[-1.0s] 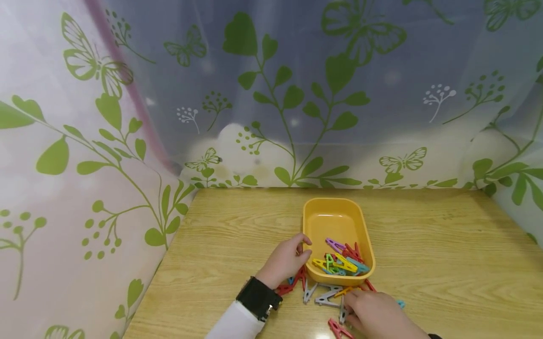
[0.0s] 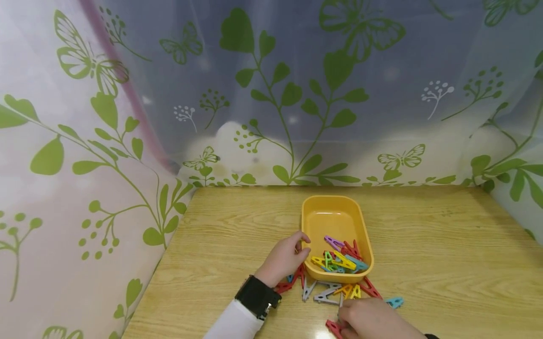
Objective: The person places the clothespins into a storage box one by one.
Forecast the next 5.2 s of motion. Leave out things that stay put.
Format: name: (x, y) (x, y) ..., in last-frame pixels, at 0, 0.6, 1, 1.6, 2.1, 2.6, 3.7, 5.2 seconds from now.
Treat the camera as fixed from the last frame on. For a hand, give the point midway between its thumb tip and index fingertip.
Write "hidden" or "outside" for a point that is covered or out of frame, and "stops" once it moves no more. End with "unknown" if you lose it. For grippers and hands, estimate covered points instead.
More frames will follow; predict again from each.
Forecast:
red clothespin: (334, 329) (339, 280) (330, 261) stops
teal clothespin: (394, 302) (394, 302) (394, 302) (394, 302) (394, 302) (394, 302) (389, 313) (349, 255)
right hand: (340, 324) (340, 276) (334, 258) (335, 258) (361, 251) (371, 277) (376, 297) (342, 250)

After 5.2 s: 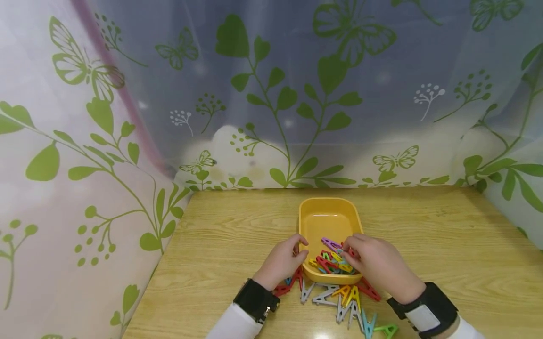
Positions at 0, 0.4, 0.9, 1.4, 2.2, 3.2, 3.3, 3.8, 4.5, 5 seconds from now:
red clothespin: (368, 290) (368, 290) (368, 290) (368, 290) (368, 290) (375, 287) (376, 287) (388, 264) (349, 234) (342, 241)
right hand: (339, 251) (340, 251) (342, 254) (352, 249) (367, 267) (365, 273) (366, 272) (377, 252) (343, 225) (335, 234)

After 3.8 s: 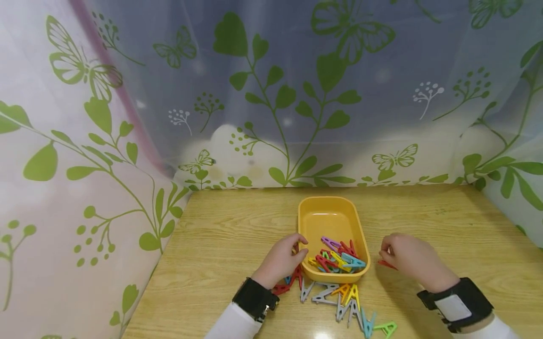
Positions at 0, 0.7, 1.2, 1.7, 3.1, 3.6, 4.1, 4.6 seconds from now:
red clothespin: (387, 263) (349, 232) (342, 239) (341, 244) (346, 244) stops
light blue clothespin: (368, 324) (368, 324) (368, 324) (368, 324) (368, 324) (368, 324) (368, 324) (367, 307)
right hand: (376, 250) (342, 224) (335, 233) (335, 237) (346, 279) (364, 302) (367, 309) (371, 294)

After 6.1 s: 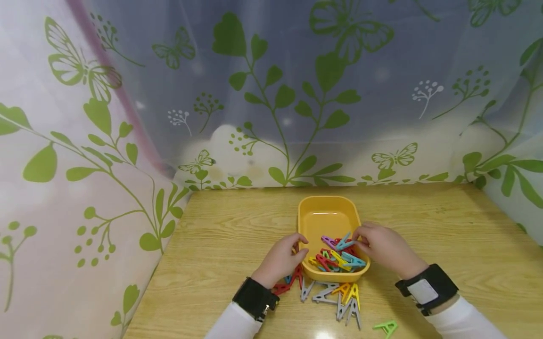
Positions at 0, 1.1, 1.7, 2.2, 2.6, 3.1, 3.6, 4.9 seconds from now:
right hand: (351, 239) (350, 242) (353, 252) (363, 278) (366, 300) (370, 309) (373, 307) (375, 318)

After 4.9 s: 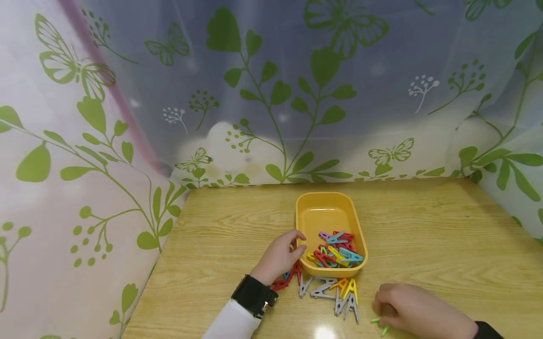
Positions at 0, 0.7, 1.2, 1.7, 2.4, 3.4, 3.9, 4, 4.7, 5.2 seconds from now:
light green clothespin: (381, 324) (373, 309) (347, 255) (319, 258) (316, 259) (320, 256) stops
gray clothespin: (321, 294) (321, 294) (321, 294) (321, 294) (321, 294) (321, 294) (319, 300) (319, 301) (314, 285) (325, 237)
right hand: (373, 313) (364, 298) (344, 255) (317, 249) (315, 250) (320, 288) (325, 294) (324, 295) (321, 284) (327, 240)

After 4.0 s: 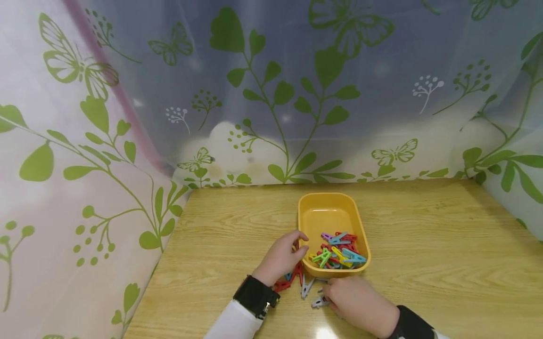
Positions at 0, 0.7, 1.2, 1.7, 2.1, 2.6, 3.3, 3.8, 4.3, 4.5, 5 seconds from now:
gray clothespin: (321, 302) (316, 286) (327, 238) (334, 233) (335, 239) stops
right hand: (326, 296) (323, 285) (329, 241) (337, 235) (339, 237) (338, 237) (330, 240) (310, 276) (320, 283) stops

